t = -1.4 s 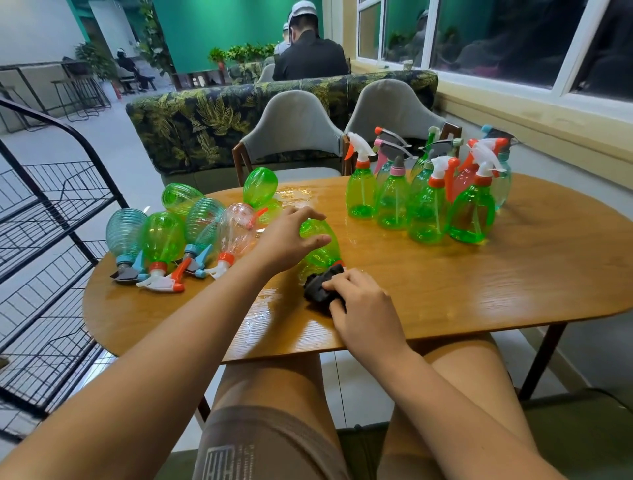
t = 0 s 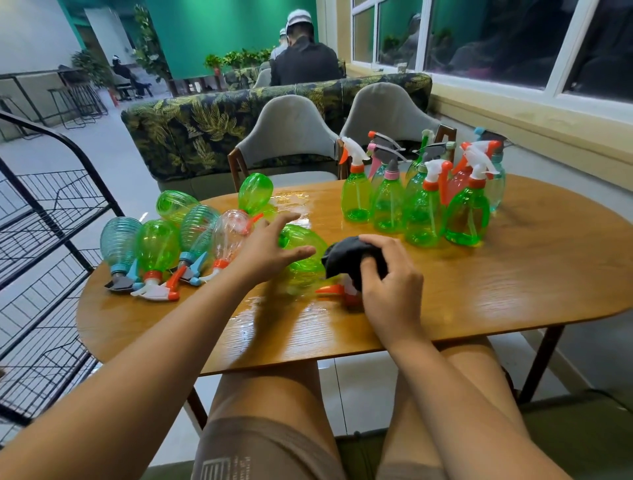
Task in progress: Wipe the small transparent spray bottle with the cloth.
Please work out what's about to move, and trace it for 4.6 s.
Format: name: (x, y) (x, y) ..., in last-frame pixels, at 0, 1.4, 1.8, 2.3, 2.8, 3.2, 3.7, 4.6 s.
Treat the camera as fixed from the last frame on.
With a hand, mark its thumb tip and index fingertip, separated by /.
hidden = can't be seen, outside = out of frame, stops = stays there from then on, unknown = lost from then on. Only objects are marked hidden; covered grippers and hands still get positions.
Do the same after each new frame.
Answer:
light green spray bottle with white and orange trigger: (310, 253) (296, 257) (296, 258) (294, 257) (295, 258) (294, 257) (294, 261) (300, 263)
black cloth: (352, 257) (334, 292) (345, 282) (308, 286) (338, 287) (335, 269) (358, 271) (354, 271)
left hand: (315, 251)/(299, 215) (310, 242)/(280, 223) (309, 247)/(278, 224) (310, 248)/(278, 225) (309, 250)/(276, 225) (309, 252)/(276, 225) (305, 245)/(277, 217) (284, 272)/(317, 244)
right hand: (371, 255)/(365, 238) (323, 303)/(324, 285) (349, 282)/(340, 275) (313, 296)/(306, 287) (341, 288)/(336, 289) (345, 262)/(333, 260) (372, 261)/(359, 257) (368, 264)/(354, 261)

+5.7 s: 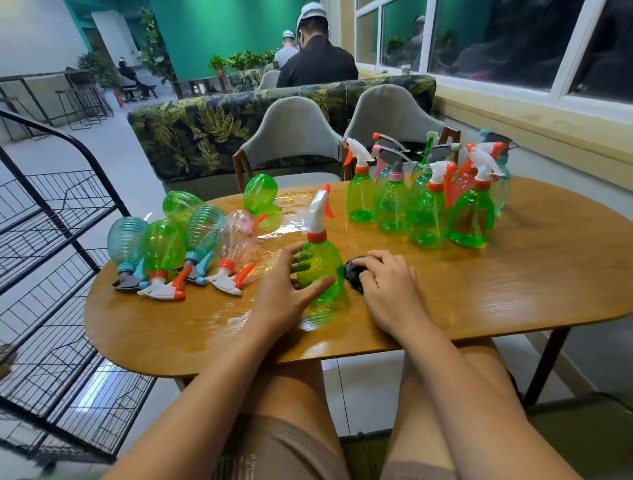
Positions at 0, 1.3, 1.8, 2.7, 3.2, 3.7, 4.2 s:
black cloth: (355, 273) (345, 268) (347, 282) (344, 277) (342, 250) (345, 268) (344, 279)
left hand: (332, 279)/(308, 243) (329, 279)/(305, 241) (329, 279)/(303, 241) (324, 276)/(303, 243) (329, 275)/(312, 242) (325, 273)/(303, 240) (319, 270)/(304, 242)
right hand: (366, 270)/(353, 265) (348, 268)/(346, 259) (346, 286)/(343, 276) (346, 289)/(341, 276) (344, 264)/(354, 237) (342, 281)/(347, 266) (347, 294)/(347, 277)

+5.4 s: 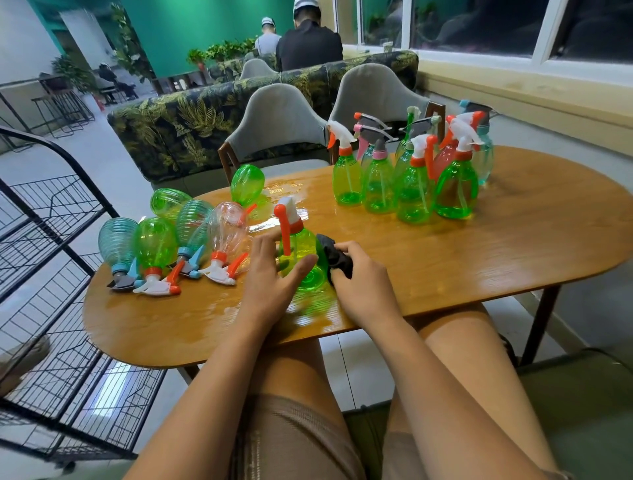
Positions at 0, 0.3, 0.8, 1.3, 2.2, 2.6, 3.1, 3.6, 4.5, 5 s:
black cloth: (334, 258) (320, 234) (335, 259) (325, 239) (339, 262) (320, 246) (338, 262) (326, 243) (328, 246) (340, 261)
left hand: (313, 255)/(293, 229) (312, 254)/(293, 223) (309, 252)/(289, 222) (315, 261)/(291, 223) (320, 263)/(295, 226) (317, 268)/(296, 227) (320, 267)/(296, 228) (318, 268)/(294, 222) (315, 271)/(293, 228) (328, 273)/(298, 230)
right hand: (335, 269)/(332, 250) (325, 252)/(324, 224) (341, 269)/(334, 246) (332, 254)/(327, 230) (342, 268)/(338, 253) (329, 252)/(322, 226) (343, 263)/(337, 252) (334, 248)/(327, 221) (338, 248)/(328, 230) (343, 262)/(335, 249)

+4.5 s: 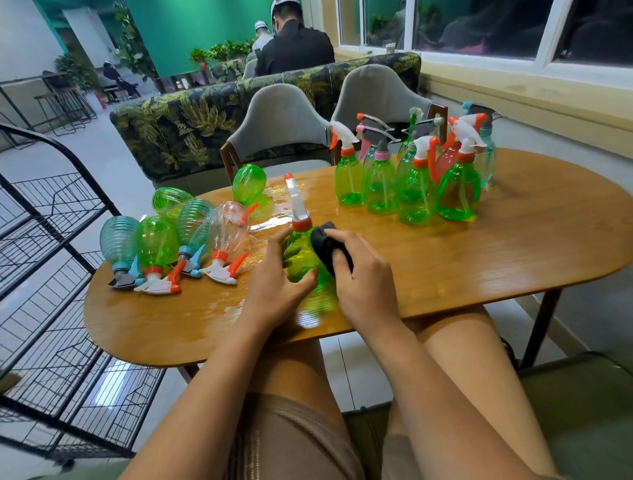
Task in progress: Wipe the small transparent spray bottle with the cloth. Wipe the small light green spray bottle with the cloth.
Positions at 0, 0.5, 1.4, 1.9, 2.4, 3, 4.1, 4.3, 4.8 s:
light green spray bottle with white and orange trigger: (305, 250) (310, 251) (288, 224) (308, 196) (322, 191) (340, 189) (347, 191) stops
black cloth: (329, 246) (341, 262) (340, 247) (327, 261) (331, 262) (362, 251) (333, 262) (329, 265) (328, 264)
left hand: (316, 272)/(294, 228) (330, 274)/(300, 230) (303, 236)/(282, 213) (326, 215)/(297, 191) (338, 213)/(308, 185) (358, 208)/(329, 180) (274, 224)/(251, 188) (256, 233)/(224, 194) (247, 236)/(225, 204)
right hand: (339, 249)/(330, 231) (345, 263)/(336, 250) (342, 242)/(346, 231) (333, 254)/(336, 242) (337, 253)/(341, 244) (366, 243)/(370, 236) (334, 256)/(336, 250) (329, 260)/(330, 251) (330, 260)/(330, 250)

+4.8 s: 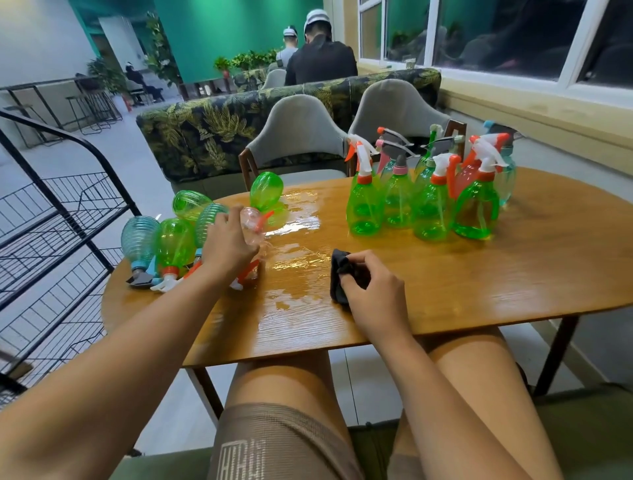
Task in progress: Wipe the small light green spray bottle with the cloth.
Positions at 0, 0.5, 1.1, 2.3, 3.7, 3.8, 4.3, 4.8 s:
black cloth: (343, 275) (347, 273) (356, 270) (339, 278) (383, 277) (383, 277) (362, 272) (333, 278)
transparent pinkish spray bottle: (248, 236) (301, 238) (317, 252) (317, 263) (303, 257) (303, 256) (300, 261) (299, 261)
left hand: (263, 242)/(244, 209) (311, 249)/(293, 203) (335, 244)/(305, 219) (327, 245)/(323, 225) (308, 237)/(278, 226) (311, 240)/(277, 226) (308, 249)/(276, 229) (310, 251)/(278, 229)
right hand: (345, 271)/(346, 262) (349, 269)/(351, 260) (356, 269)/(354, 256) (337, 289)/(335, 281) (333, 291)/(326, 282) (324, 298)/(319, 284) (353, 276)/(362, 244) (338, 287)/(329, 265)

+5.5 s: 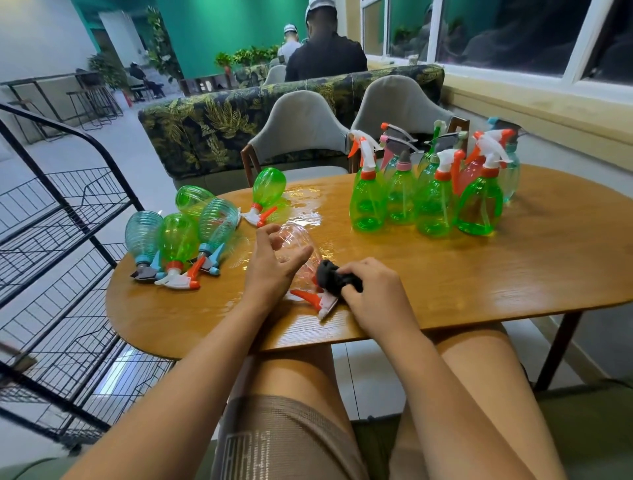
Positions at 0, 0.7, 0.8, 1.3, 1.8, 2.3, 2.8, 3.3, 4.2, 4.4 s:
black cloth: (336, 278) (346, 274) (345, 273) (350, 272) (372, 258) (367, 251) (358, 245) (361, 270) (365, 261) (361, 271)
transparent pinkish spray bottle: (302, 256) (304, 255) (307, 259) (306, 261) (315, 247) (337, 263) (335, 265) (332, 263) stops
left hand: (313, 248)/(281, 226) (305, 246)/(307, 214) (300, 267)/(321, 230) (297, 268)/(325, 234) (329, 244)/(300, 215) (355, 265)/(326, 232) (349, 268)/(327, 235) (347, 269)/(317, 235) (348, 269)/(320, 236) (341, 267)/(317, 234)
right hand: (348, 285)/(339, 271) (357, 276)/(346, 239) (350, 281)/(337, 246) (367, 276)/(352, 264) (382, 251)/(378, 236) (375, 248)/(368, 230) (355, 253)/(355, 232) (357, 277)/(356, 264) (363, 272)/(359, 243) (364, 281)/(358, 256)

